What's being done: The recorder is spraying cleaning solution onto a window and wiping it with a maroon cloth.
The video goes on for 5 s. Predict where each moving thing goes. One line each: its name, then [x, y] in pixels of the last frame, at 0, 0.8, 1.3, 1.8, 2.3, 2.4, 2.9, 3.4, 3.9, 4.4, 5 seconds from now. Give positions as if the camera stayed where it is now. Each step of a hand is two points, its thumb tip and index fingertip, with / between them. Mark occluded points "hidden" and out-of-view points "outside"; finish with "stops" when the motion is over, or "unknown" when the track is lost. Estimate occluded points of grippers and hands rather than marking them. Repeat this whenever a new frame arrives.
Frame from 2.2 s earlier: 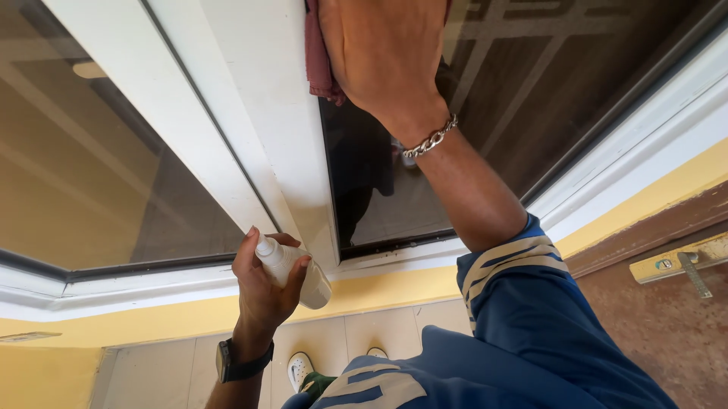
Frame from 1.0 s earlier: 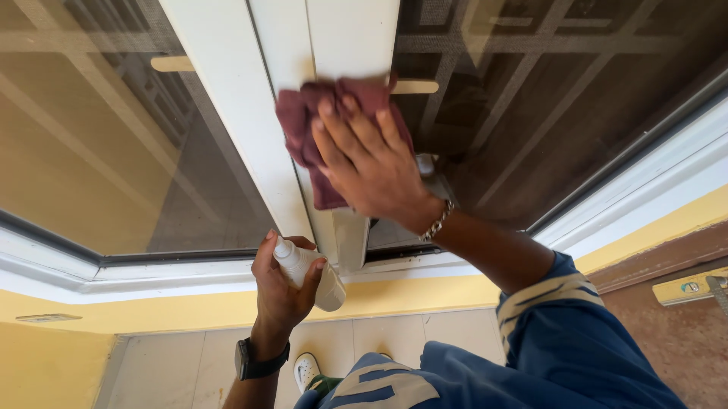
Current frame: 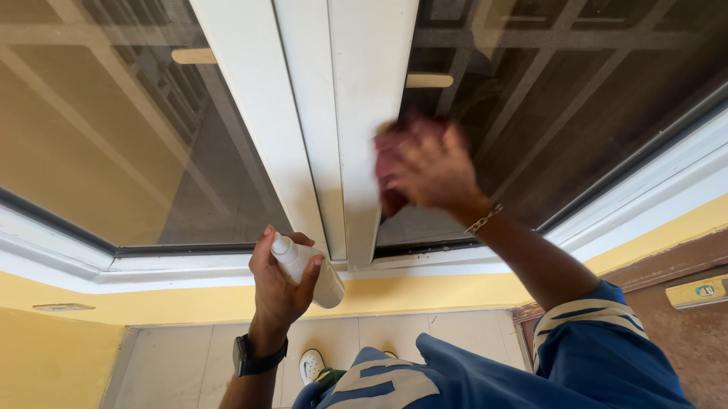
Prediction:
maroon cloth: [407, 153] [420, 127] [692, 94] [560, 212] [453, 167] [423, 202] [589, 194] [420, 211] [610, 162] [563, 209] [432, 236]
white spray bottle: [307, 270] [323, 272] [369, 278] [392, 282] [398, 280] [398, 278] [389, 281] stops
left hand: [319, 258]/[275, 230] [335, 261]/[295, 230] [376, 266]/[347, 236] [397, 269]/[370, 241] [403, 267]/[376, 237] [403, 267]/[375, 236] [394, 269]/[366, 239] [395, 266]/[365, 239] [396, 273]/[372, 245] [401, 273]/[379, 248] [397, 274]/[372, 252]
right hand: [386, 180]/[387, 143] [397, 151]/[407, 109] [657, 102]/outside [569, 205]/[600, 202] [428, 189]/[445, 174] [406, 217]/[417, 200] [556, 189]/[603, 181] [404, 222]/[415, 209] [569, 175]/[625, 160] [555, 193]/[591, 188] [422, 233]/[451, 228]

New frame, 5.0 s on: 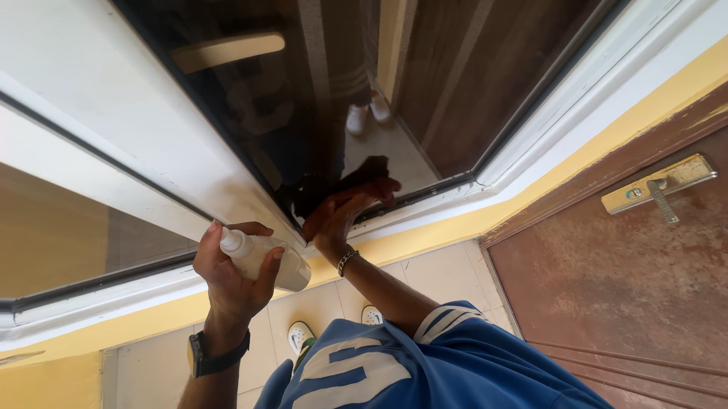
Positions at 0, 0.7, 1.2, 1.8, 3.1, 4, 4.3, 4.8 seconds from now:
maroon cloth: [350, 199] [352, 217] [485, 124] [315, 138] [55, 408] [199, 114] outside [3, 171]
white spray bottle: [265, 259] [255, 264] [260, 257] [253, 254] [82, 224] outside outside outside
left hand: [281, 248]/[223, 232] [272, 251]/[213, 236] [279, 244]/[220, 226] [269, 242]/[208, 222] [117, 232]/[62, 185] outside outside outside
right hand: [340, 198]/[367, 188] [361, 226]/[340, 221] [454, 125]/[500, 111] [296, 166]/[303, 146] [14, 389]/outside [237, 151]/[232, 102] outside outside

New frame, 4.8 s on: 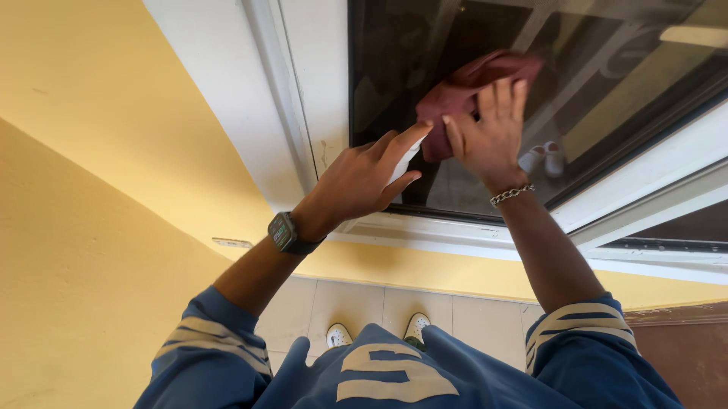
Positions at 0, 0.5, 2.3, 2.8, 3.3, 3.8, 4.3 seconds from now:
maroon cloth: [469, 100] [414, 27] outside outside [528, 112] [570, 179] [709, 48]
white spray bottle: [398, 167] [359, 187] [371, 192] [367, 185] [368, 196] [380, 198] [392, 204]
left hand: [420, 175]/[424, 123] [386, 182]/[375, 129] [395, 187]/[383, 133] [393, 184]/[382, 133] [394, 193]/[384, 142] [405, 197]/[397, 144] [416, 199]/[407, 147]
right hand: [450, 115]/[461, 99] [413, 20]/outside outside [443, 21]/outside unknown

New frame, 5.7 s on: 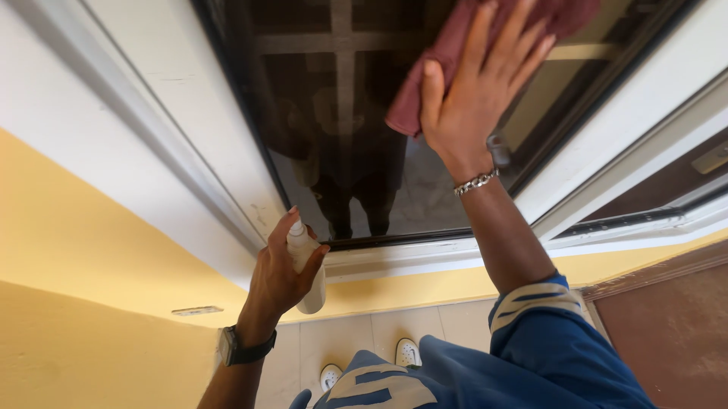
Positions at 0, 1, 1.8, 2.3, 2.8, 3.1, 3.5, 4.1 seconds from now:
maroon cloth: [472, 51] [337, 211] [504, 168] [520, 138] [285, 69] [191, 84] [290, 184] hidden
white spray bottle: [306, 265] [291, 265] [327, 252] [326, 252] [291, 275] [280, 279] [279, 272] [270, 275]
left hand: [325, 251]/[291, 209] [312, 255]/[281, 213] [346, 241]/[317, 200] [345, 241]/[314, 204] [308, 259]/[268, 225] [298, 262]/[255, 230] [298, 256]/[256, 223] [291, 260]/[250, 225]
right hand: [433, 59]/[493, 4] [345, 235]/[324, 213] [471, 179]/[494, 161] [486, 147]/[532, 127] [287, 65]/outside [184, 77]/[145, 20] [302, 200]/[280, 181] unknown

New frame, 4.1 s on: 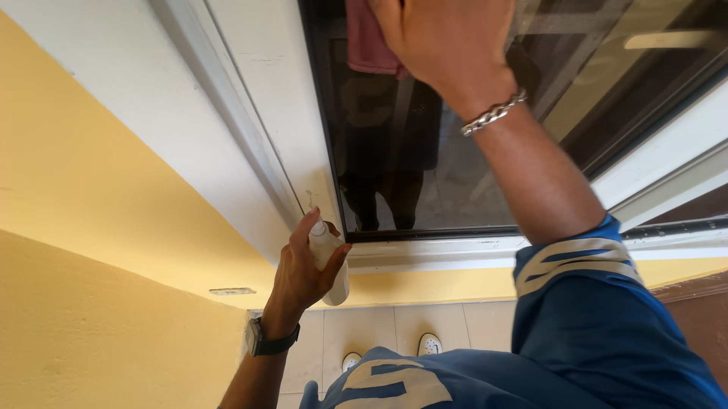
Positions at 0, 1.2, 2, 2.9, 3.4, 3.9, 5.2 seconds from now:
maroon cloth: hidden [497, 161] [453, 156] [530, 218] [437, 219] [533, 227] [498, 214]
white spray bottle: [329, 261] [384, 244] [404, 244] [417, 248] [427, 252] [431, 255] [418, 255]
left hand: [348, 248]/[313, 210] [402, 238]/[379, 194] [419, 234]/[397, 192] [429, 239]/[412, 198] [438, 243]/[424, 202] [441, 246]/[428, 206] [428, 246]/[412, 208]

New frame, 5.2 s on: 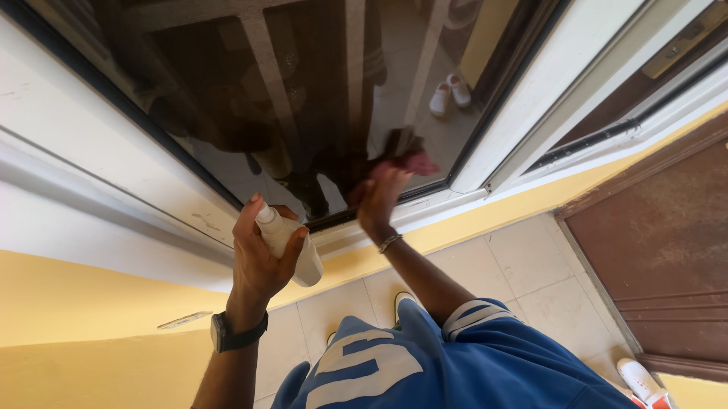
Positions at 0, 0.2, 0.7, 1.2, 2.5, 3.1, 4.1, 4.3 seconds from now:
maroon cloth: [392, 170] [315, 184] [276, 152] [113, 92] [428, 144] outside [366, 91] [377, 14]
white spray bottle: [288, 244] [279, 245] [238, 261] [198, 281] [256, 238] [241, 248] [209, 238] [208, 239]
left hand: [304, 229]/[259, 198] [295, 230]/[247, 201] [255, 243]/[193, 219] [219, 261]/[149, 240] [274, 222]/[222, 191] [259, 230]/[202, 200] [234, 221]/[168, 191] [234, 222]/[167, 190]
right hand: [365, 182]/[373, 169] [303, 212]/[293, 195] [273, 183]/[255, 164] [86, 105]/[33, 39] [404, 153]/[437, 134] [346, 6]/outside [334, 124]/[356, 96] [322, 54]/outside

